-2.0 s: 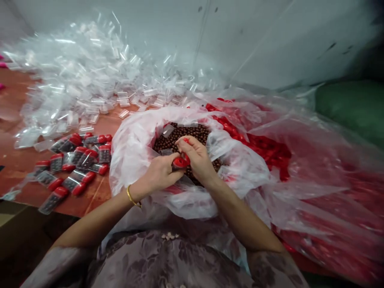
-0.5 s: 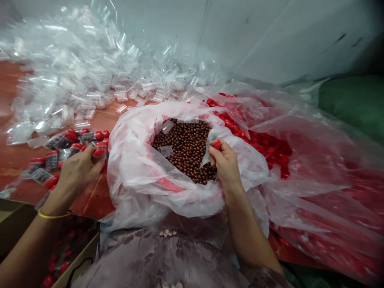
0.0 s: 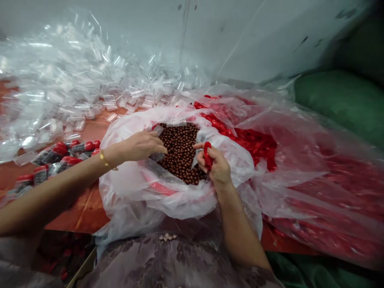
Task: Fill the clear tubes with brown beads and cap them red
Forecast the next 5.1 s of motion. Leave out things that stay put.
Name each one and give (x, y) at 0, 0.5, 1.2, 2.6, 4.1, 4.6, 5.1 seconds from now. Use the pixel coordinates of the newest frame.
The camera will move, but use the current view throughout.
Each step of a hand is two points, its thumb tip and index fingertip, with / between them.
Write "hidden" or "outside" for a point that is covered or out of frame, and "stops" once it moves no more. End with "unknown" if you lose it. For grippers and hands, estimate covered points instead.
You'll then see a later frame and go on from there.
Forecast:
clear plastic tube: (158, 155) (167, 151) hidden (173, 153) (172, 155) (171, 156) (174, 159)
red cap: (207, 150) (205, 145) (207, 148) (195, 146) (179, 150) (178, 151) (181, 156)
left hand: (154, 150)/(163, 155) (163, 156)/(159, 157) (182, 143)/(178, 146) (181, 160)/(177, 157) (181, 163)/(175, 159) (180, 164)/(175, 160) (183, 168)/(177, 163)
right hand: (206, 147)/(195, 148) (200, 149)/(204, 148) (219, 151)/(218, 152) (198, 150)/(196, 144) (184, 158)/(177, 145) (180, 163)/(173, 144) (186, 165)/(176, 148)

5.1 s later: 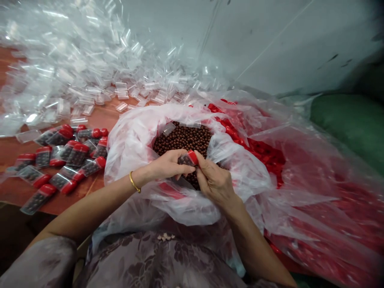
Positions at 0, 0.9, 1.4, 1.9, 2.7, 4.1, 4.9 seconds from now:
clear plastic tube: (186, 160) (182, 172) (140, 168) (122, 173) (92, 180) stops
red cap: (193, 158) (188, 173) (148, 164) (78, 167) (101, 183) stops
clear plastic tube: (169, 129) (169, 129) (169, 129) (169, 129) hidden (172, 146) (185, 145)
handful of red caps: hidden hidden hidden (242, 140) (209, 138) (205, 144) (193, 143)
left hand: (197, 172)/(190, 165) (187, 181)/(183, 180) (156, 164)/(153, 162) (92, 154)/(92, 145) (168, 131)/(175, 133) (168, 148)/(169, 144) (183, 148)/(180, 149)
right hand: (198, 169)/(192, 150) (191, 139)/(175, 128) (223, 129)/(217, 126) (228, 151)/(230, 138) (202, 141)/(202, 135) (204, 154)/(198, 144) (217, 139)/(212, 132)

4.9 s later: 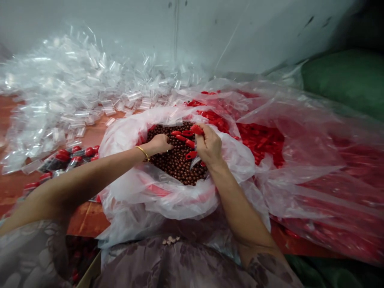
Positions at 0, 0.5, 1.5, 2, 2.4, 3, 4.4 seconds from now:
clear plastic tube: (165, 147) (171, 145) (159, 156) (160, 156) (165, 160) (167, 173) hidden
red cap: (197, 129) (194, 127) (168, 148) (156, 152) (159, 158) (161, 172) hidden
left hand: (172, 149)/(170, 151) (177, 150)/(175, 142) (173, 160)/(173, 155) (174, 163)/(172, 158) (178, 168)/(173, 167) (174, 181)/(171, 180) (168, 123)/(171, 122)
right hand: (197, 134)/(192, 128) (197, 133)/(192, 131) (182, 147)/(176, 148) (175, 156)/(167, 145) (177, 156)/(171, 154) (167, 148)/(156, 140) (188, 151)/(188, 150)

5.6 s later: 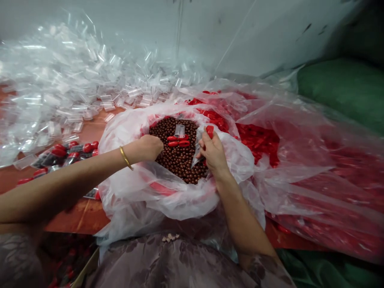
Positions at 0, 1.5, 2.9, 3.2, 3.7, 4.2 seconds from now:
clear plastic tube: hidden (166, 151) (157, 163) (79, 166) hidden hidden
red cap: (209, 131) (171, 144) (164, 159) (82, 158) hidden hidden
left hand: (156, 152)/(155, 157) (179, 157)/(173, 156) (170, 167)/(164, 167) (93, 162)/(85, 163) (170, 132)/(181, 132) (165, 140)/(173, 145)
right hand: (204, 130)/(200, 131) (180, 151)/(171, 139) (182, 127)/(165, 134) (169, 150)/(166, 146) (190, 157)/(182, 155) (193, 156)/(186, 154)

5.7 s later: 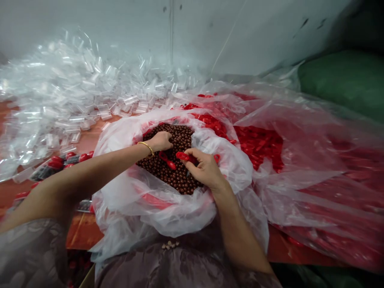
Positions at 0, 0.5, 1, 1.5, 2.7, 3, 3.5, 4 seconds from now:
clear plastic tube: hidden (171, 146) (167, 157) (166, 161) (168, 174) (169, 176) (165, 175) (75, 192)
red cap: (183, 157) (191, 147) (187, 147) (174, 153) (171, 173) (171, 174) (169, 173) (79, 185)
left hand: (171, 146)/(171, 146) (173, 158)/(172, 146) (172, 171)/(169, 158) (168, 169)/(167, 164) (172, 183)/(164, 179) (169, 184)/(165, 181) (167, 182)/(162, 181) (79, 181)/(77, 180)
right hand: (185, 160)/(182, 159) (187, 152)/(185, 149) (189, 150)/(192, 149) (172, 160)/(168, 152) (170, 150)/(164, 159) (163, 141)/(154, 136) (172, 131)/(148, 140) (160, 163)/(163, 159)

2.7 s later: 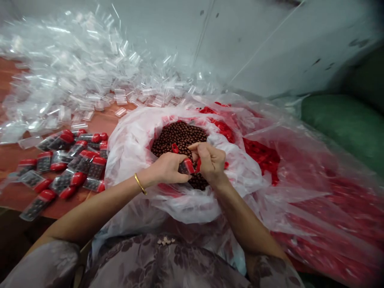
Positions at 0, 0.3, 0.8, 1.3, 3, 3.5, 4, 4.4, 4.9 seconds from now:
clear plastic tube: (183, 167) (183, 169) (181, 169) (89, 168) hidden hidden hidden hidden hidden
red cap: (190, 166) (189, 168) (188, 166) (95, 161) hidden hidden hidden hidden hidden
handful of clear tubes: hidden hidden hidden hidden (172, 108) (176, 101) (190, 105) (188, 126) (176, 138)
left hand: (189, 176)/(182, 171) (184, 177)/(181, 173) (185, 174)/(180, 172) (96, 158)/(94, 156) unknown
right hand: (200, 144)/(187, 153) (189, 136)/(176, 129) (202, 128)/(171, 132) (174, 157)/(176, 154) (185, 117)/(179, 102) (173, 107)/(171, 99) unknown

